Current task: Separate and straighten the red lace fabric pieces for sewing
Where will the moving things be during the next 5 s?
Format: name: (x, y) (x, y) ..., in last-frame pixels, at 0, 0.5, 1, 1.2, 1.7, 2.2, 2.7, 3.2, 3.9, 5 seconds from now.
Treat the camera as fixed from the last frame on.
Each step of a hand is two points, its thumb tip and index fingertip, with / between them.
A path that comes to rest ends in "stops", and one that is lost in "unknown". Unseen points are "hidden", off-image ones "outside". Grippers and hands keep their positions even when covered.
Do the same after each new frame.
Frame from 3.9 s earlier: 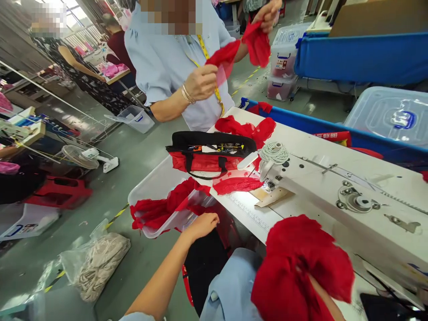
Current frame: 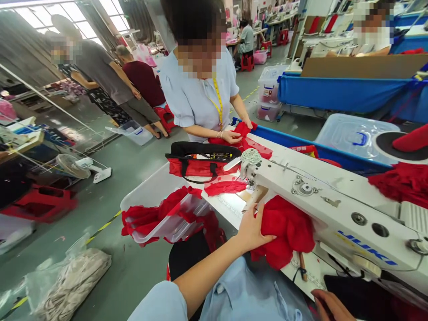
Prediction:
left hand: (277, 240)/(265, 203) (256, 205)/(258, 192) (254, 196)/(258, 192) (261, 215)/(265, 204) (274, 225)/(277, 210) (296, 222)/(296, 219) (288, 217)/(292, 213) (294, 228)/(303, 224) outside outside

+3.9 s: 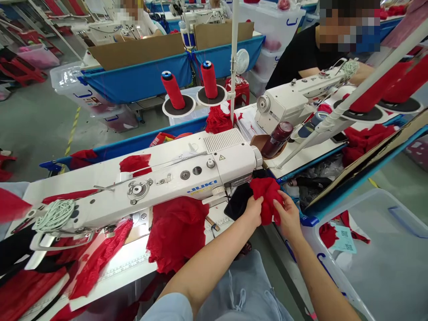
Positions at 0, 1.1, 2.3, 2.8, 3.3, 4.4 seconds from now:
small bundle of red fabric pieces: (267, 198) (282, 210) hidden hidden hidden (302, 278)
pale green tie cord: hidden hidden hidden (37, 230) outside (266, 248)
left hand: (264, 193)/(264, 192) (266, 205)/(261, 198) (83, 236)/(94, 223) (34, 227)/(42, 232) outside (266, 242)/(258, 258)
right hand: (273, 200)/(276, 190) (304, 201)/(294, 197) unknown

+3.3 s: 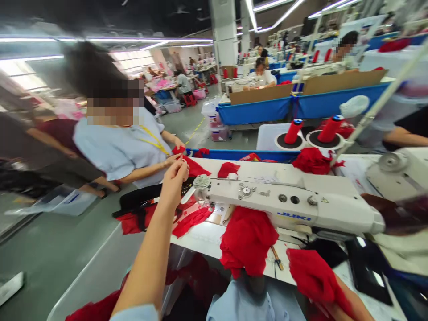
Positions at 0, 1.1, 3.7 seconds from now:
small bundle of red fabric pieces: hidden outside (365, 259)
pale green tie cord: (191, 175) outside hidden
left hand: (192, 164)/(191, 173) outside (212, 308)/(211, 309)

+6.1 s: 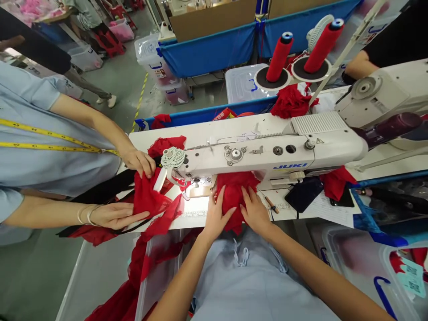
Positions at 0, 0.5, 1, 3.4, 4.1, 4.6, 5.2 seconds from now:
large stack of red fabric pieces: (235, 198) (231, 199) (213, 192) (239, 192) stops
red lace piece with sheer edge: (172, 198) (172, 198) (172, 198) (172, 198) (178, 200) (182, 201) (180, 204)
left hand: (231, 207)/(223, 188) (226, 204)/(213, 189) (220, 204)/(217, 198) (111, 173)/(116, 170) (175, 191)/(176, 191) (187, 217)/(190, 217) (168, 213)/(174, 220)
right hand: (242, 204)/(241, 187) (249, 194)/(247, 182) (222, 206)/(217, 191) unknown

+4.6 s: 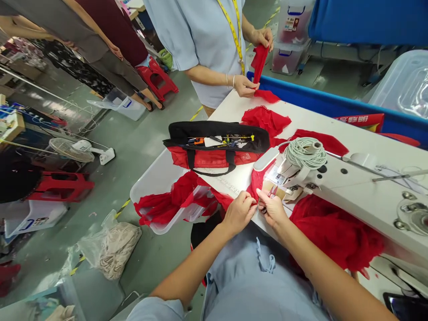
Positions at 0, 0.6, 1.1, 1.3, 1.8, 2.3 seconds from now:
small metal snips: (267, 202) (263, 203) (268, 201) (275, 195) (250, 213) (272, 212)
left hand: (254, 204)/(255, 205) (241, 187)/(241, 196) (244, 201)/(242, 204) (241, 207)/(243, 207) (242, 208)/(244, 202) (256, 193)/(254, 194)
right hand: (256, 188)/(262, 194) (257, 184)/(266, 195) (261, 183)/(269, 194) (261, 191)/(267, 200) (248, 208)/(244, 218) (268, 212)/(263, 214)

